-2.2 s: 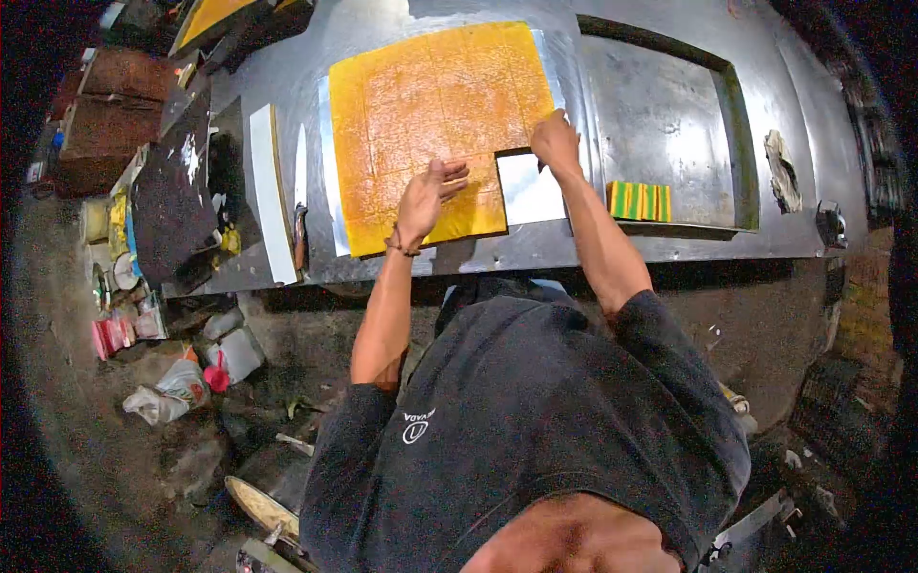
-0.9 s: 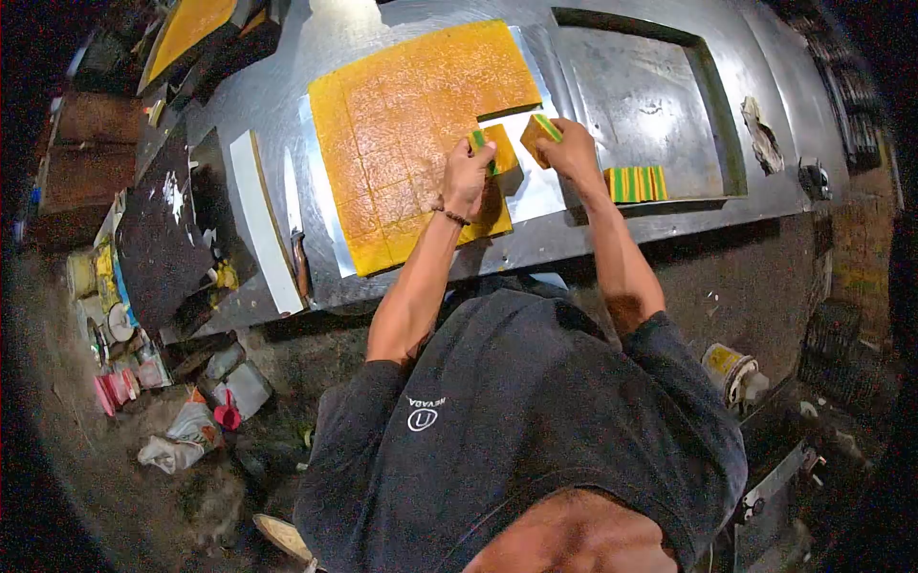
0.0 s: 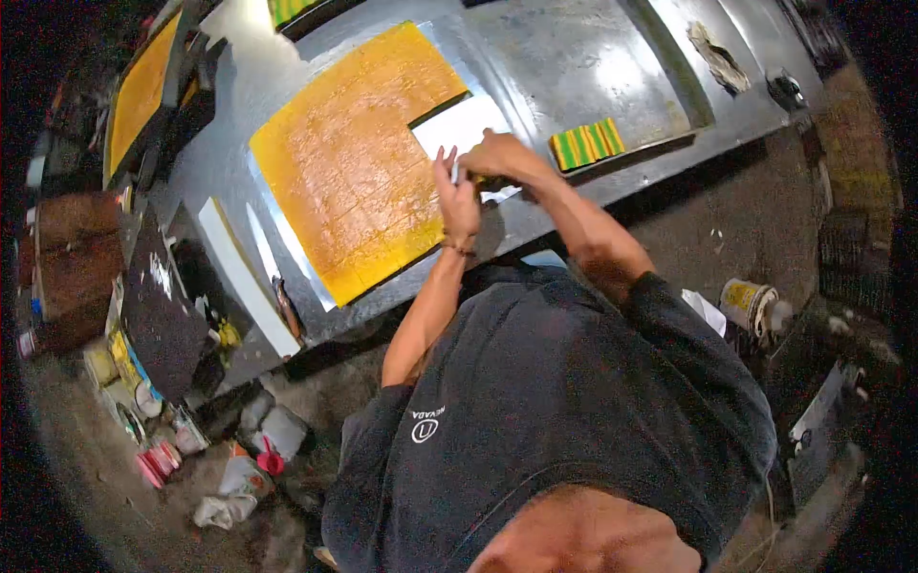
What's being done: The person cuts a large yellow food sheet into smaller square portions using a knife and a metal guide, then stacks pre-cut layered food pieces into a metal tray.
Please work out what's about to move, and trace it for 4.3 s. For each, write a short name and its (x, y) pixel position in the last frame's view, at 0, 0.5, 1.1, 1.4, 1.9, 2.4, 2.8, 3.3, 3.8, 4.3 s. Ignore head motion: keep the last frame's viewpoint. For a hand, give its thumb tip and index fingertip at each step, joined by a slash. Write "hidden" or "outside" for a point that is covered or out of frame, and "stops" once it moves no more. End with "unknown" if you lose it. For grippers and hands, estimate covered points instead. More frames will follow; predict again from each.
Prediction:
yellow-green layered cake square: (478, 178) (635, 105) (626, 128) (625, 130) (620, 132) stops
yellow-green layered cake square: (492, 180) (649, 105) (649, 123) (641, 126) (629, 128) stops
yellow-green layered cake square: (446, 86) (446, 86) (446, 86) (446, 86) (446, 86) (441, 84) (391, 131) (415, 132) (448, 129) (591, 70)
yellow-green layered cake square: (417, 106) (417, 106) (417, 106) (417, 106) (417, 106) (417, 106) (417, 106) (439, 98) (455, 116) (617, 61)
left hand: (466, 182)/(443, 148) (561, 107)/(549, 78) (614, 101)/(599, 114) (617, 126)/(610, 119) (533, 118)/(524, 102) (421, 168)/(421, 153) (343, 143)/(380, 115) (403, 132)/(412, 130) (414, 122)/(439, 128) (490, 71)/(482, 60)
right hand: (459, 157)/(486, 153) (640, 111)/(636, 87) (635, 124)/(622, 114) (633, 127)/(619, 118) (504, 65)/(498, 56) (435, 83)/(449, 80) (421, 96)/(440, 95) (445, 104)/(447, 79) (430, 110)/(449, 85) (612, 65)/(608, 34)

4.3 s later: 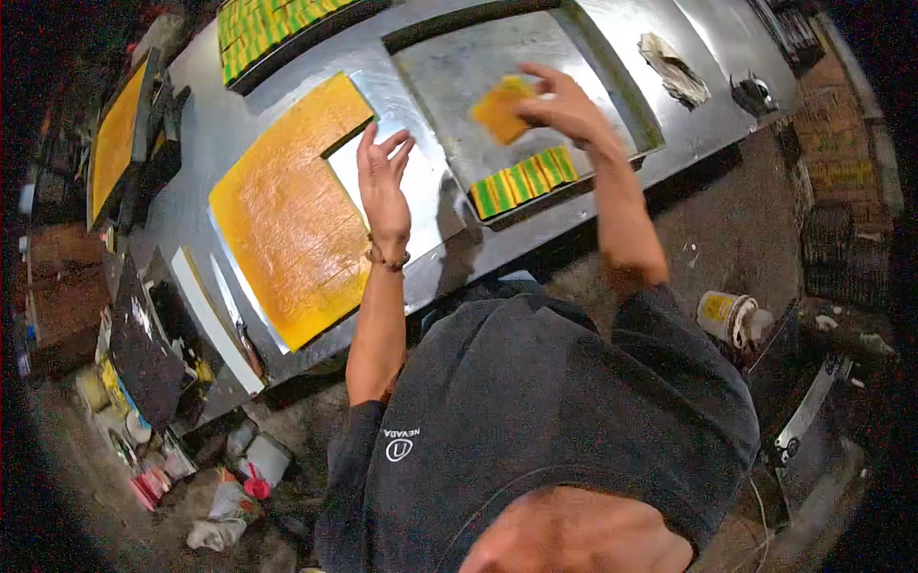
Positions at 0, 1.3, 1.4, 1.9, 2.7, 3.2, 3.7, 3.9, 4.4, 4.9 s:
yellow-green layered cake square: (498, 115) (573, 161) stops
yellow-green layered cake square: (514, 105) (588, 155) stops
yellow-green layered cake square: (337, 86) (337, 86) (337, 86) (332, 88) (367, 193) (378, 187) (374, 188) (450, 125) (595, 142) (597, 147)
yellow-green layered cake square: (356, 110) (356, 110) (356, 110) (356, 110) (356, 133) (378, 170) (378, 174) (465, 112) (604, 139) (606, 142)
left hand: (372, 146)/(377, 127) (434, 150)/(447, 137) (369, 202)/(386, 181) (296, 283)/(318, 254) (324, 205)/(351, 185) (336, 180)/(365, 168) (339, 190)/(351, 188) (349, 219)/(344, 197) (388, 184)/(384, 165) (344, 261)/(343, 236)
right hand: (517, 107)/(519, 69) (427, 84)/(414, 74) (367, 95)/(351, 87) (329, 85)/(325, 78) (360, 141)/(358, 127) (389, 192)/(366, 159) (384, 200)/(378, 167) (466, 122)/(448, 101) (603, 148)/(598, 127) (606, 155)/(593, 143)

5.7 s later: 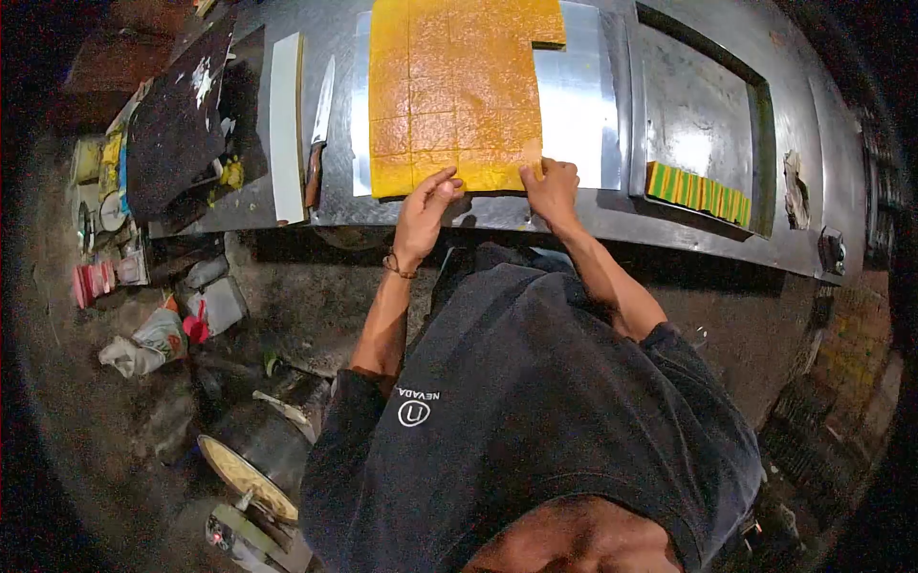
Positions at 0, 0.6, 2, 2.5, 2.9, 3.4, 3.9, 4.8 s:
yellow-green layered cake square: (522, 172) (471, 190) (553, 160) (661, 139) stops
yellow-green layered cake square: (519, 132) (519, 132) (565, 161) (674, 138) (667, 144) stops
yellow-green layered cake square: (433, 168) (433, 168) (433, 168) (433, 168) (433, 168) (433, 168) (431, 175) (407, 204)
left hand: (446, 182)/(452, 169) (412, 158)/(460, 153) (532, 128)/(527, 132) (525, 173)/(522, 158) (479, 194)/(484, 176) (412, 195)/(413, 182) (393, 185)/(417, 176) (395, 216)/(392, 193)
right hand: (525, 171)/(549, 163) (525, 127)/(551, 127) (553, 159)/(562, 147) (667, 135)/(668, 125) (658, 143)/(656, 136) (500, 166)/(518, 159) (469, 166)/(492, 158) (467, 183)/(475, 167)

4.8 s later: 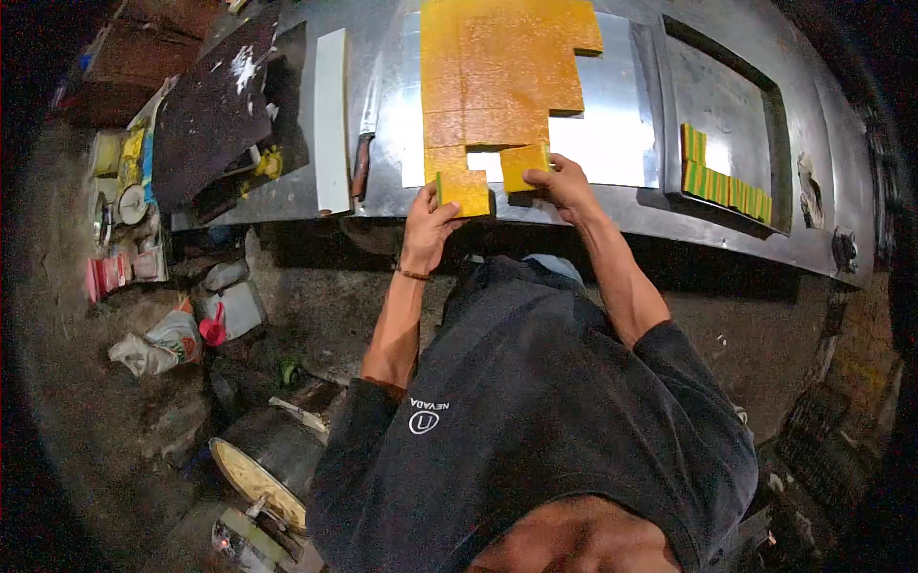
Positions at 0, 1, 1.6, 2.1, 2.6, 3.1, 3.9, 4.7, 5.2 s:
yellow-green layered cake square: (525, 168) (616, 164) (706, 144) (728, 151) (723, 155) stops
yellow-green layered cake square: (463, 193) (598, 159) (689, 142) (717, 146) stops
yellow-green layered cake square: (526, 127) (526, 127) (526, 127) (526, 127) (526, 127) (528, 127) (530, 127) (455, 172) (514, 143)
yellow-green layered cake square: (485, 127) (485, 127) (485, 127) (485, 127) (485, 127) (485, 127) (485, 127) (491, 129) (533, 145)
left hand: (457, 201)/(451, 180) (590, 167)/(569, 139) (646, 167)/(635, 109) (716, 120)/(716, 90) (706, 148)/(701, 140) (587, 119)/(575, 93) (466, 178)/(408, 145) (446, 172)/(445, 154) (521, 150)/(502, 129)
right hand: (524, 174)/(529, 161) (593, 127)/(608, 134) (702, 142)/(716, 121) (721, 141)/(732, 134) (720, 154)/(710, 133) (672, 137)/(664, 124) (533, 122)/(536, 133) (496, 126)/(511, 121) (532, 131)/(546, 133)

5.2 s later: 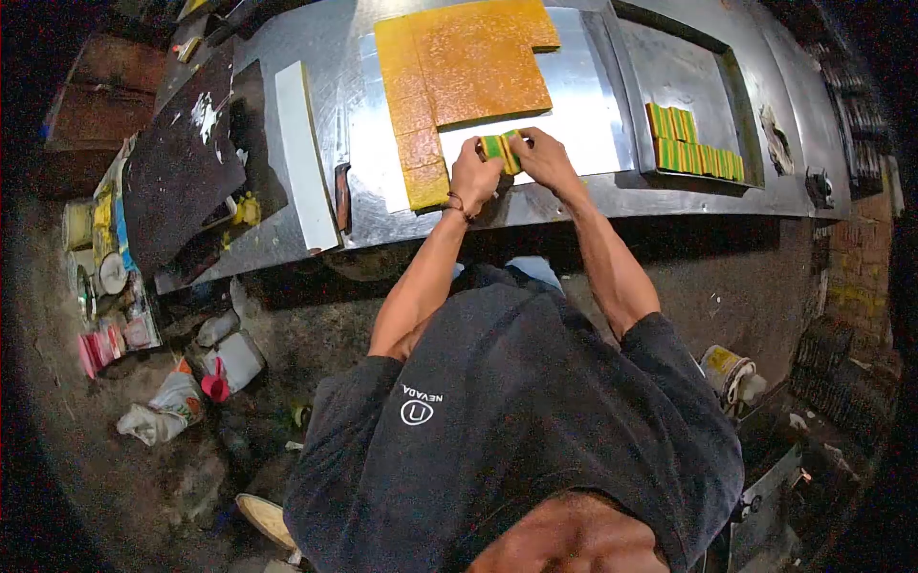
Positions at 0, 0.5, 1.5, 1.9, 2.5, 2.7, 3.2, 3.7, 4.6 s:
yellow-green layered cake square: (493, 152) (507, 144) (699, 127) stops
yellow-green layered cake square: (512, 150) (518, 145) (706, 130) stops
yellow-green layered cake square: (419, 148) (419, 148) (419, 148) (419, 148) (402, 151) (438, 133) (448, 155) (436, 170) (742, 125)
yellow-green layered cake square: (426, 185) (426, 185) (426, 185) (426, 185) (421, 187) (423, 184) (435, 176) (424, 172) (734, 124)
left hand: (502, 157)/(478, 139) (478, 136)/(468, 131) (472, 137)/(448, 140) (427, 184)/(383, 178) (446, 196)/(388, 181) (445, 198)/(388, 177) (437, 181)/(409, 146) (412, 167)/(400, 151) (454, 147)/(418, 141)
right hand: (509, 137)/(521, 136) (501, 159)/(516, 139) (702, 135)/(694, 121) (668, 99)/(666, 86) (398, 158)/(427, 137) (437, 138)/(448, 112) (447, 167)/(447, 143) (427, 198)/(431, 161) (733, 129)/(739, 111)

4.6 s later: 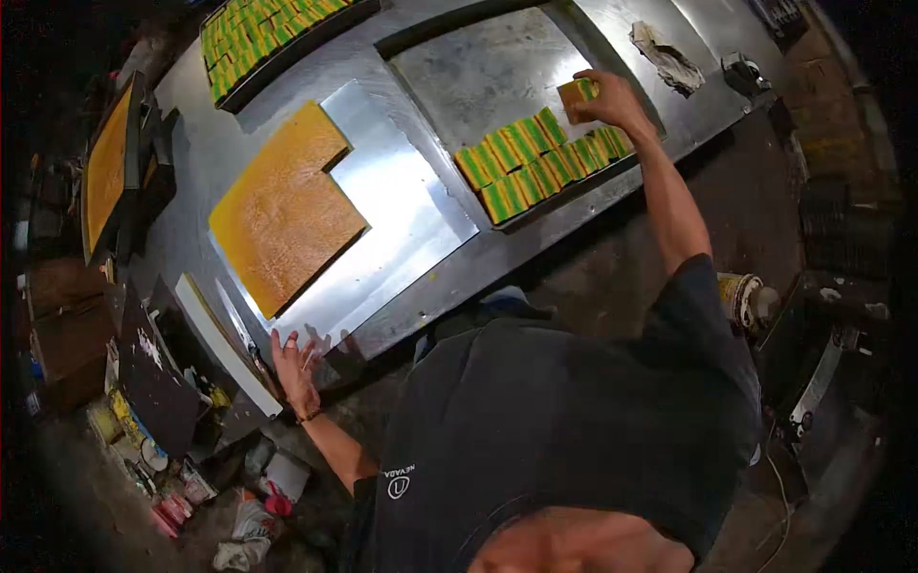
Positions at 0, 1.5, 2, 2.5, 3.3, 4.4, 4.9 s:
yellow-green layered cake square: (585, 97) (576, 117) stops
yellow-green layered cake square: (574, 103) (565, 122) stops
yellow-green layered cake square: (344, 221) (342, 221) (305, 313) (346, 301) (363, 258) (444, 134) (444, 134)
yellow-green layered cake square: (320, 193) (320, 193) (323, 195) (354, 211) (369, 260) (455, 127) (455, 127)
left hand: (289, 342)/(276, 332) (296, 339)/(291, 315) (275, 316)/(288, 299) (309, 297)/(328, 297) (327, 270)/(343, 258) (294, 329)/(301, 312) (276, 327)/(288, 311)
right hand: (576, 110)/(578, 76) (330, 228)/(347, 188) (319, 191)/(345, 170) (347, 216)/(353, 180) (362, 287)/(357, 252) (426, 113)/(423, 73) (305, 252)/(311, 217)

